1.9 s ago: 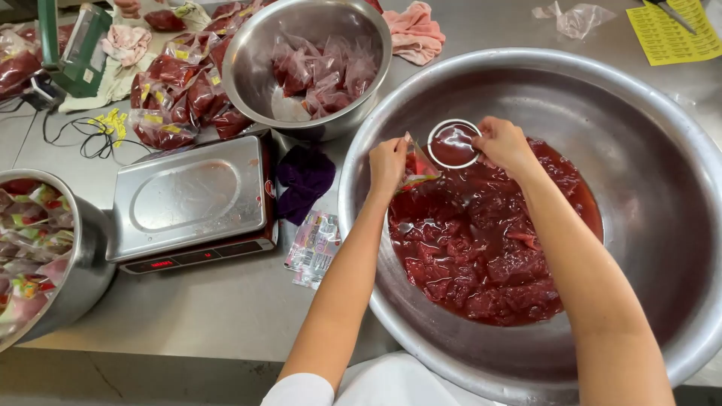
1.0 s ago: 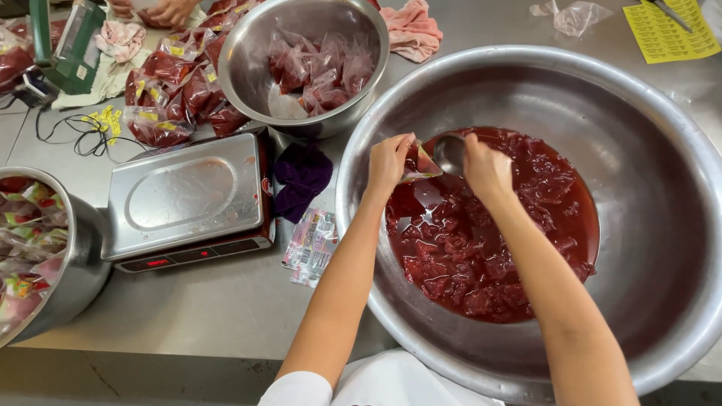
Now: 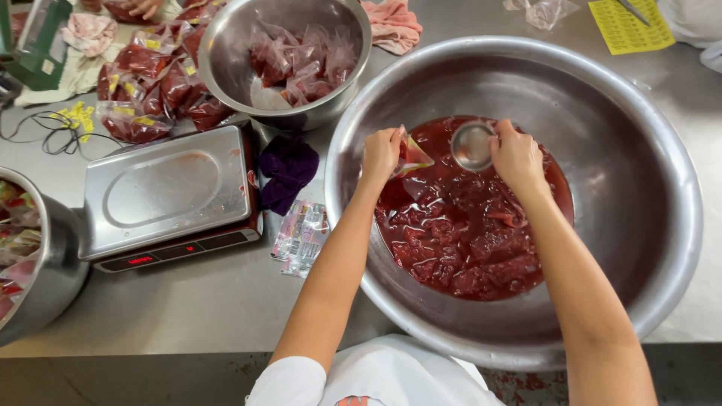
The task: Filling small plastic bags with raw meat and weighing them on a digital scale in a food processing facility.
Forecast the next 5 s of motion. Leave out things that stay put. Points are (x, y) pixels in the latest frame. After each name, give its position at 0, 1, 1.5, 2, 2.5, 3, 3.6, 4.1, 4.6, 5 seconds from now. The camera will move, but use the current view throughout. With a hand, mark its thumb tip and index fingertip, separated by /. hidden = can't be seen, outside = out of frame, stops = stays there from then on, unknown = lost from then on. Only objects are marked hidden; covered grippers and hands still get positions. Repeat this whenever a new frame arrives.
small steel measuring cup: (474, 145) (487, 172) stops
printed plastic pouch: (411, 156) (152, 171) (155, 184) (166, 185) (166, 185) (178, 185) (174, 187) (175, 187) (197, 199) (228, 77)
left hand: (402, 130)/(404, 139) (117, 148)/(131, 140) (137, 167)/(125, 192) (129, 173)/(139, 180) (136, 175)/(143, 188) (150, 173)/(162, 167) (143, 172)/(164, 170) (149, 167)/(163, 167) (172, 167)/(179, 174) (92, 192)/(99, 182)
right hand: (490, 139)/(496, 136) (177, 164)/(174, 162) (179, 185)/(175, 140) (182, 189)/(185, 151) (177, 184)/(172, 144) (186, 190)/(174, 183) (176, 187)/(169, 174) (176, 187)/(169, 170) (191, 177)/(200, 170) (231, 66)/(224, 58)

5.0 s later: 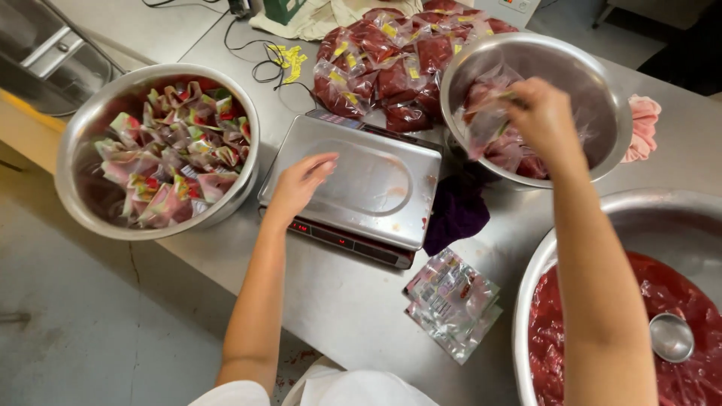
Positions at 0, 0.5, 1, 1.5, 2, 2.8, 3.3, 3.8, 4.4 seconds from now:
printed plastic pouch: (491, 118) (469, 132) (477, 131) stops
printed plastic pouch: hidden (453, 294) (453, 294) (446, 293) (454, 295) (538, 242) (695, 312) (637, 302) (628, 296)
left hand: (331, 166)/(336, 157) (304, 177)/(312, 172) (411, 224)/(425, 214) (461, 311)/(463, 308) (450, 314)/(446, 307) (531, 279)/(565, 277) (675, 301)/(717, 290) (630, 292)/(649, 285) (624, 286)/(640, 279)
right hand: (504, 112)/(503, 102) (472, 150)/(467, 148) (544, 133)/(531, 110) (529, 326)/(533, 306) (465, 324)/(471, 307) (531, 273)/(538, 265) outside/(710, 399) outside/(568, 383) (627, 379)/(617, 362)

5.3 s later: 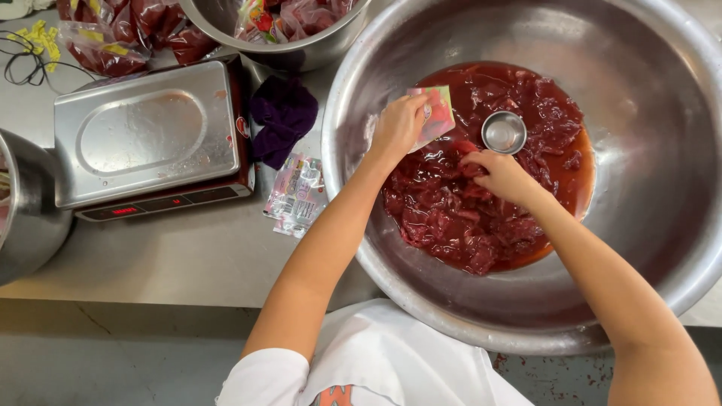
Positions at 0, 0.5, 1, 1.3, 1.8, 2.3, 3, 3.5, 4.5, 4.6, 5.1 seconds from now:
printed plastic pouch: (426, 116) (427, 117) (428, 115) (429, 116) (423, 135) (437, 136) (291, 53) (180, 131) (189, 123) (183, 126) (182, 128)
slice of raw red meat: hidden hidden (487, 161) (502, 127) (424, 111) hidden hidden hidden hidden hidden hidden
left hand: (421, 110)/(432, 98) (420, 111)/(430, 102) (425, 109)/(431, 101) (428, 107)/(430, 101) (418, 114)/(423, 119) (442, 117)/(452, 115) (239, 21)/(254, 20) (239, 115)/(208, 94) (200, 92)/(180, 71) (191, 94)/(179, 77) (185, 106)/(177, 88)
right hand: (476, 179)/(462, 163) (476, 197)/(470, 159) (500, 167)/(485, 156) (512, 139)/(493, 120) (438, 133)/(420, 126) (443, 153)/(447, 155) (477, 84)/(461, 87) (397, 153)/(385, 137) (421, 169)/(409, 161) (429, 161)/(417, 156) (441, 157)/(437, 169)

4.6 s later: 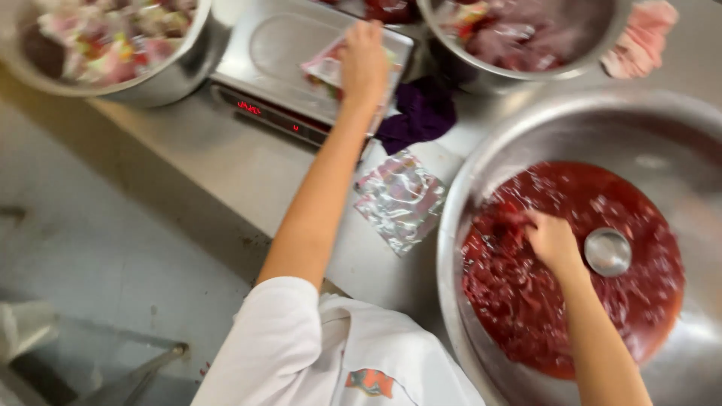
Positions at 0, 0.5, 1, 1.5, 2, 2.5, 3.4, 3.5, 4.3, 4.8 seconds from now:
printed plastic pouch: (336, 65) (333, 66) (338, 68) (339, 70) (332, 70) (340, 64) (340, 64) (340, 64) (339, 70) (325, 76)
left hand: (376, 46)/(377, 27) (362, 52)/(367, 34) (363, 51)/(363, 44) (376, 52)/(373, 39) (394, 53)/(387, 21) (544, 200)/(563, 175) (526, 186)/(534, 174) (528, 183)/(535, 170) (401, 63)/(394, 36) (347, 38)/(348, 44)
right hand: (531, 227)/(519, 216) (550, 232)/(536, 239) (559, 231)/(559, 250) (531, 214)/(543, 199) (539, 188)/(534, 180) (581, 192)/(577, 182) (618, 191)/(623, 180) (652, 199)/(651, 188) (633, 226)/(628, 225) (637, 211)/(622, 192)

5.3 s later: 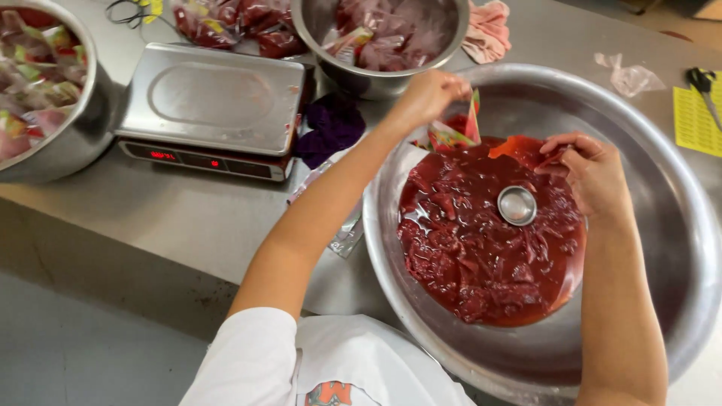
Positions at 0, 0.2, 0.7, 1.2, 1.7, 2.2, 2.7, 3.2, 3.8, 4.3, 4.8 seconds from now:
printed plastic pouch: (455, 126) (475, 161) (457, 162) (456, 156) (449, 156) (449, 158) (299, 55) (224, 100) (230, 101) (229, 101) (235, 100)
slice of raw red meat: (530, 152) (551, 158) (529, 214) hidden hidden hidden hidden hidden hidden hidden hidden
left hand: (469, 88)/(472, 92) (497, 129)/(484, 147) (481, 133)/(478, 139) (477, 121)/(470, 128) (460, 124)/(458, 126) (463, 126)/(463, 133) (286, 6)/(275, 37) (267, 75)/(233, 42) (247, 76)/(238, 50) (247, 75)/(245, 51) (460, 178)/(471, 150)
right hand: (560, 157)/(548, 151) (583, 165)/(565, 157) (545, 199)/(525, 198) (493, 157)/(506, 143) (491, 145)/(490, 138) (472, 137)/(465, 121) (475, 169)/(461, 164) (439, 194)/(435, 176) (466, 254)/(458, 254) (458, 235)/(453, 234) (476, 180)/(471, 171)

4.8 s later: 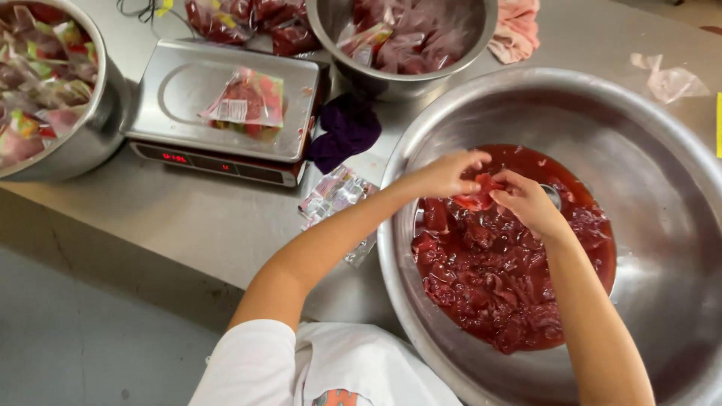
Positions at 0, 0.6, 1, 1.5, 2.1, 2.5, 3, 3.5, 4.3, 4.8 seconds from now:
slice of raw red meat: (478, 193) (482, 193) (461, 177) hidden hidden hidden hidden hidden hidden hidden
small piece of raw red meat: hidden hidden hidden (463, 228) (470, 198) (471, 198) (478, 203) (466, 191) (453, 192) (452, 198)
left hand: (478, 191)/(491, 162) (487, 196)/(484, 184) (452, 186)/(454, 180) (459, 192)/(463, 182) (458, 203)/(456, 198) (459, 197)/(463, 206) (461, 204)/(465, 212) (458, 199)/(459, 194) (447, 196)/(465, 176) (447, 200)/(442, 201)
right hand: (496, 195)/(491, 185) (496, 194)/(491, 185) (470, 242)/(471, 224) (466, 237)/(468, 233) (473, 206)/(471, 202) (470, 202)/(469, 193) (480, 202)/(483, 205) (465, 198)/(468, 188) (454, 199)/(460, 194) (454, 205)/(457, 206)

